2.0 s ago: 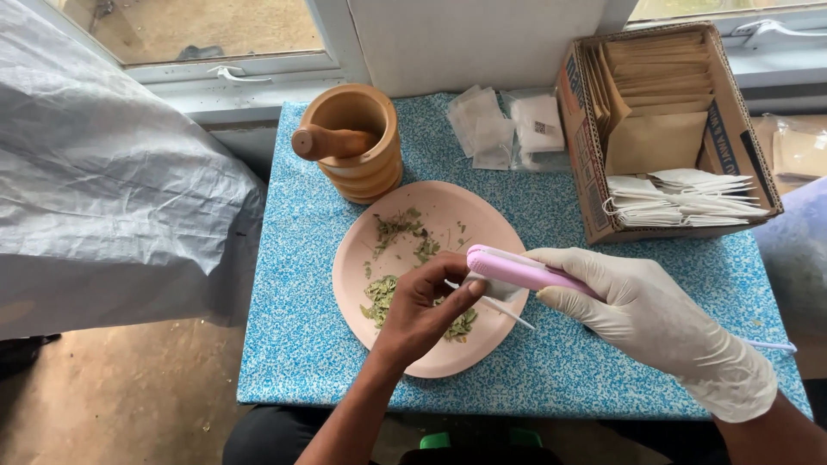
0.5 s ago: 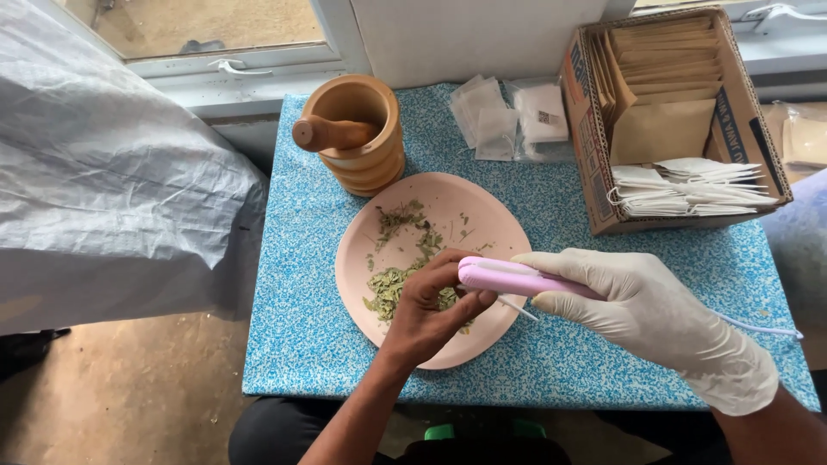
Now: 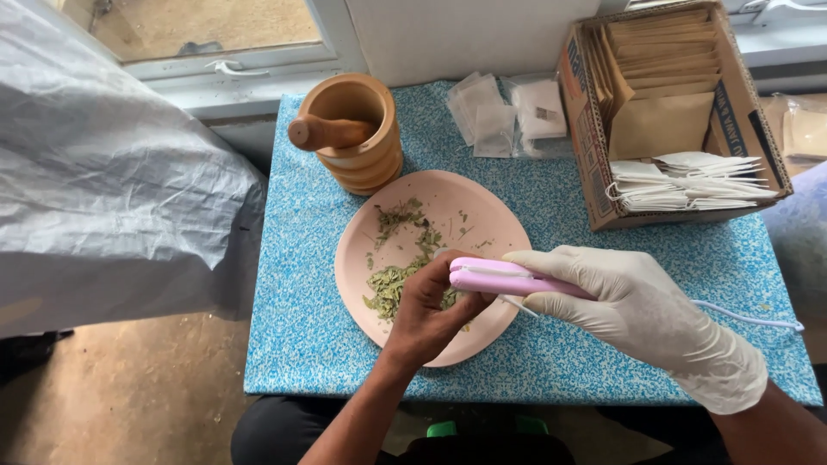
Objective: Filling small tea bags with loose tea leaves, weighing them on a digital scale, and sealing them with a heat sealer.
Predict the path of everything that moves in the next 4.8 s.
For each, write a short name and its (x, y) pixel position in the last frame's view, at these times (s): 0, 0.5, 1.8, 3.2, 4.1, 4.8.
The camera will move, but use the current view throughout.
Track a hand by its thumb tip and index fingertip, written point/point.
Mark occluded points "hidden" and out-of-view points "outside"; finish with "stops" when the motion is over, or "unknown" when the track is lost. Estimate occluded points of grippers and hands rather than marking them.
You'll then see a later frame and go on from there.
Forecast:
pink heat sealer: (523, 280) (519, 276) (522, 265) (543, 274) (554, 287) (577, 317)
left hand: (492, 291)/(489, 270) (489, 288)/(492, 263) (472, 284)/(493, 272) (475, 287)/(484, 279) (476, 288)/(484, 269) (486, 301)/(492, 290)
right hand: (530, 303)/(507, 258) (532, 296)/(513, 253) (551, 275)/(518, 257) (531, 285)/(510, 249) (532, 288)/(510, 250) (547, 308)/(522, 259)

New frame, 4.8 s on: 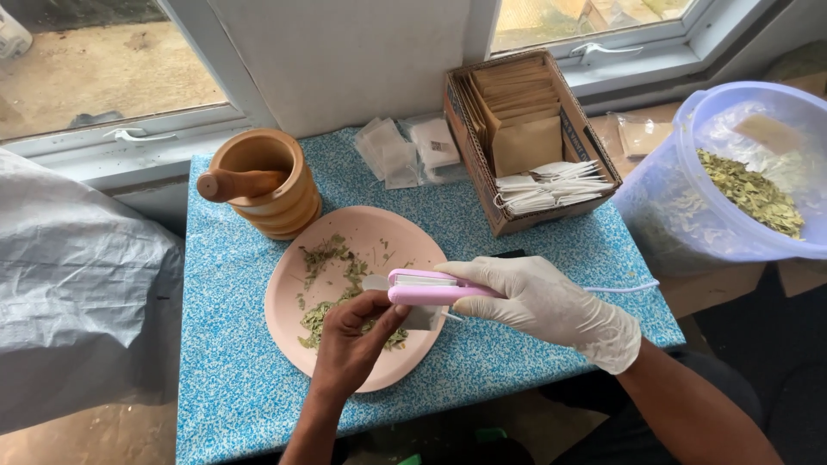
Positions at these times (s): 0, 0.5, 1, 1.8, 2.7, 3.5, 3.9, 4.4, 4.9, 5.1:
pink heat sealer: (445, 289) (572, 250) (583, 267) (594, 276) stops
white tea bag: (421, 315) (348, 283) (338, 281) (380, 295) (375, 297) (382, 298) (377, 300) (386, 300) (497, 163) (531, 142)
left hand: (407, 311)/(413, 301) (337, 297)/(337, 278) (328, 290)/(332, 280) (363, 303)/(370, 292) (368, 303)/(372, 294) (371, 305)/(374, 299) (375, 300)/(374, 296) (381, 307)/(384, 298) (339, 303)/(344, 283) (311, 310)/(310, 278)
right hand: (454, 303)/(430, 268) (571, 266)/(559, 235) (586, 285)/(590, 255) (480, 294)/(461, 217) (375, 301)/(358, 291) (401, 293)/(379, 241) (378, 294)/(351, 270) (382, 303)/(379, 300) (517, 144)/(509, 148) (538, 128)/(528, 131)

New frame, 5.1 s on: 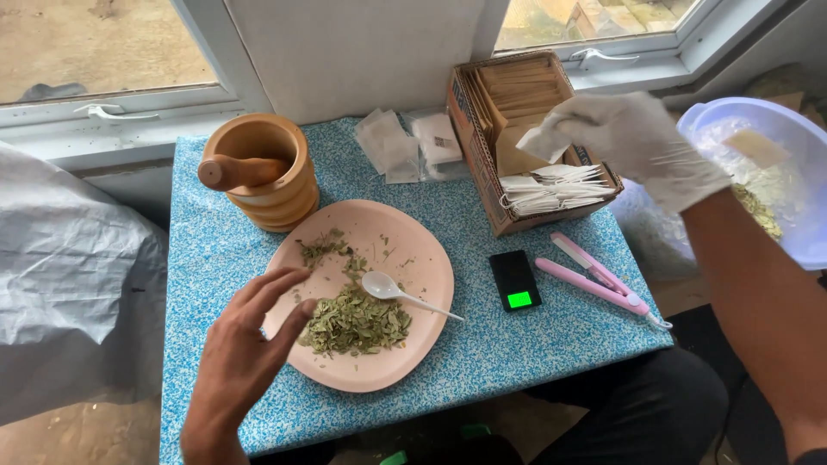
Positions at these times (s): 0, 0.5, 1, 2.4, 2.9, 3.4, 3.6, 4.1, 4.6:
white tea bag: (543, 143) (518, 182) hidden hidden hidden hidden hidden hidden hidden
white tea bag: (402, 160) (402, 160) (402, 160) (398, 162) (386, 253) (405, 315) (407, 312) (407, 318) (413, 319)
left hand: (314, 308)/(312, 274) (298, 318)/(284, 275) (281, 313)/(278, 277) (283, 307)/(275, 264) (341, 304)/(328, 254) (404, 315)/(397, 308) (408, 306)/(406, 302) (395, 303)/(412, 303) (432, 342)/(429, 290)
right hand: (551, 130)/(540, 132) (523, 178)/(523, 183) (507, 174)/(532, 195) (394, 171)/(406, 184) (407, 250)/(395, 248) (433, 295)/(410, 298) (429, 300)/(407, 292) (429, 323)/(411, 307) (433, 320)/(422, 321)

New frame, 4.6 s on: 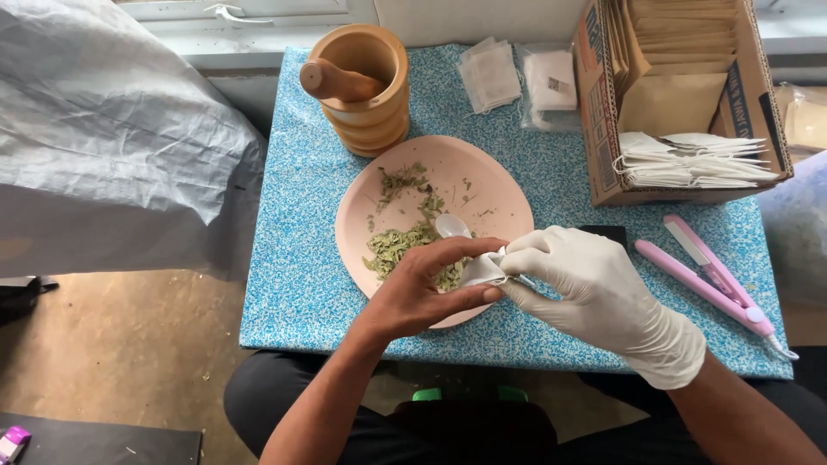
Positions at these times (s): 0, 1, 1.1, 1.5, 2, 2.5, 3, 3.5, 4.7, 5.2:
white tea bag: (483, 271) (351, 219) (350, 221) (361, 208) (378, 229) (377, 224) (389, 202) (389, 205) (385, 207) (390, 218)
white plastic spoon: (455, 230) (474, 244) (472, 244) (487, 229) (541, 260) (545, 272) (519, 262) (538, 218) (515, 210) (491, 236)
left hand: (499, 299)/(508, 245) (372, 232)/(365, 190) (371, 232)/(362, 194) (381, 216)/(368, 183) (390, 239)/(380, 208) (390, 235)/(373, 197) (401, 212)/(388, 177) (400, 216)/(387, 180) (398, 214)/(383, 179) (410, 226)/(397, 188)
right hand: (505, 277)/(493, 275) (486, 263)/(497, 243) (479, 263)/(494, 242) (519, 224)/(515, 225) (581, 250)/(571, 243) (584, 265)/(576, 254) (553, 252)/(543, 247) (578, 209)/(573, 214) (552, 206)/(540, 198) (527, 234)/(512, 225)

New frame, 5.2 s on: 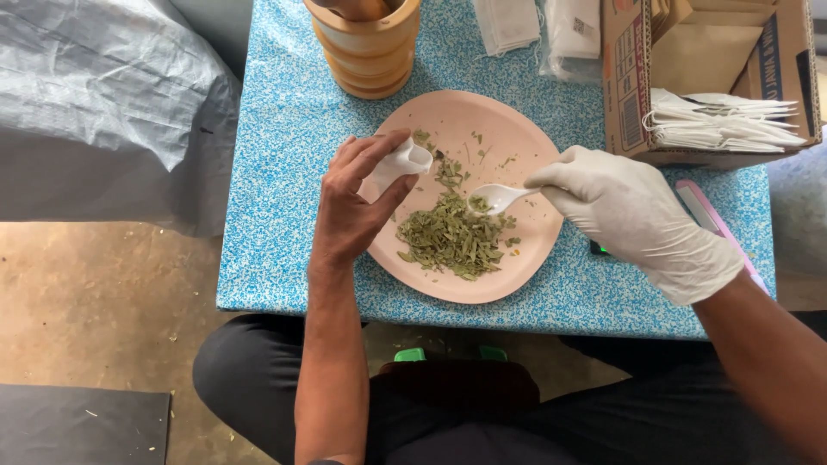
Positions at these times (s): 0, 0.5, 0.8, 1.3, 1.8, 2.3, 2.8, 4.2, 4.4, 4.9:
white tea bag: (395, 169) (419, 190) (416, 191) (395, 180) (374, 159) (374, 156) (376, 157) (384, 162) (386, 165) (400, 173)
white plastic spoon: (507, 195) (512, 167) (478, 161) (433, 155) (487, 138) (472, 163) (471, 156) (538, 230) (510, 236) (501, 205)
left hand: (417, 180)/(406, 135) (435, 208)/(434, 157) (436, 208)/(431, 153) (416, 193)/(405, 133) (389, 173)/(361, 115) (391, 168)/(362, 112) (393, 169)/(364, 115) (398, 178)/(374, 122) (399, 180)/(375, 125) (416, 189)/(383, 121)
right hand: (544, 194)/(526, 184) (554, 162)/(532, 151) (517, 146)/(503, 137) (509, 114)/(507, 158) (522, 132)/(512, 118) (512, 153)/(503, 158) (505, 146)/(498, 150) (573, 219)/(578, 219) (537, 230)/(525, 220) (538, 199)/(521, 194)

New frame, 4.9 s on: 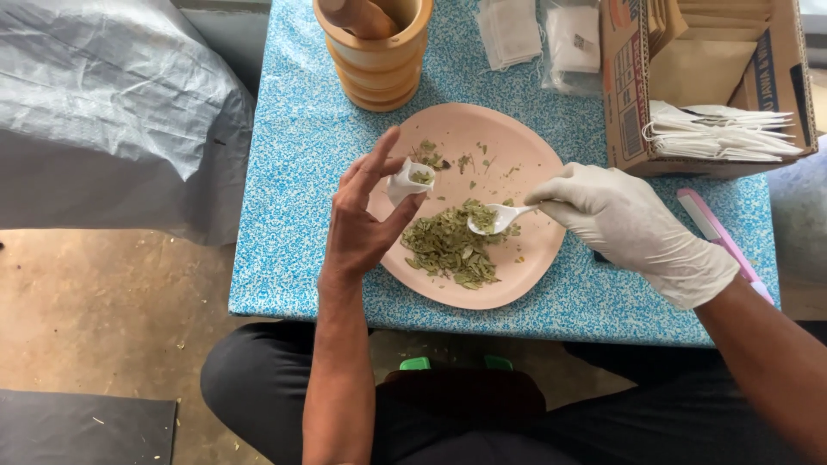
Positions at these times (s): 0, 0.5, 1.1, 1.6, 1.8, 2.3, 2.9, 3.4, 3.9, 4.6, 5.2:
white tea bag: (410, 182) (430, 203) (437, 211) (447, 206) (435, 200) (434, 187) (483, 197) (501, 190) (390, 165) (390, 192) (426, 207)
white plastic spoon: (507, 214) (516, 186) (485, 187) (465, 188) (507, 145) (496, 215) (514, 225) (514, 225) (514, 225) (519, 189) (502, 217)
left hand: (425, 198)/(394, 133) (445, 216)/(436, 153) (456, 229)/(451, 163) (441, 214)/(441, 175) (426, 205)/(419, 174) (419, 188)/(414, 176) (478, 202)/(471, 184) (490, 192)/(494, 175) (362, 161)/(372, 151) (366, 175)/(366, 147) (433, 222)/(416, 178)
right hand: (543, 208)/(526, 204) (555, 179)/(536, 170) (546, 156)/(525, 166) (522, 142)/(532, 187) (573, 118)/(559, 124) (518, 226)/(519, 215) (506, 190)/(507, 186) (525, 185)/(521, 183) (532, 206)/(525, 191) (548, 190)/(547, 188) (528, 209)/(520, 211)

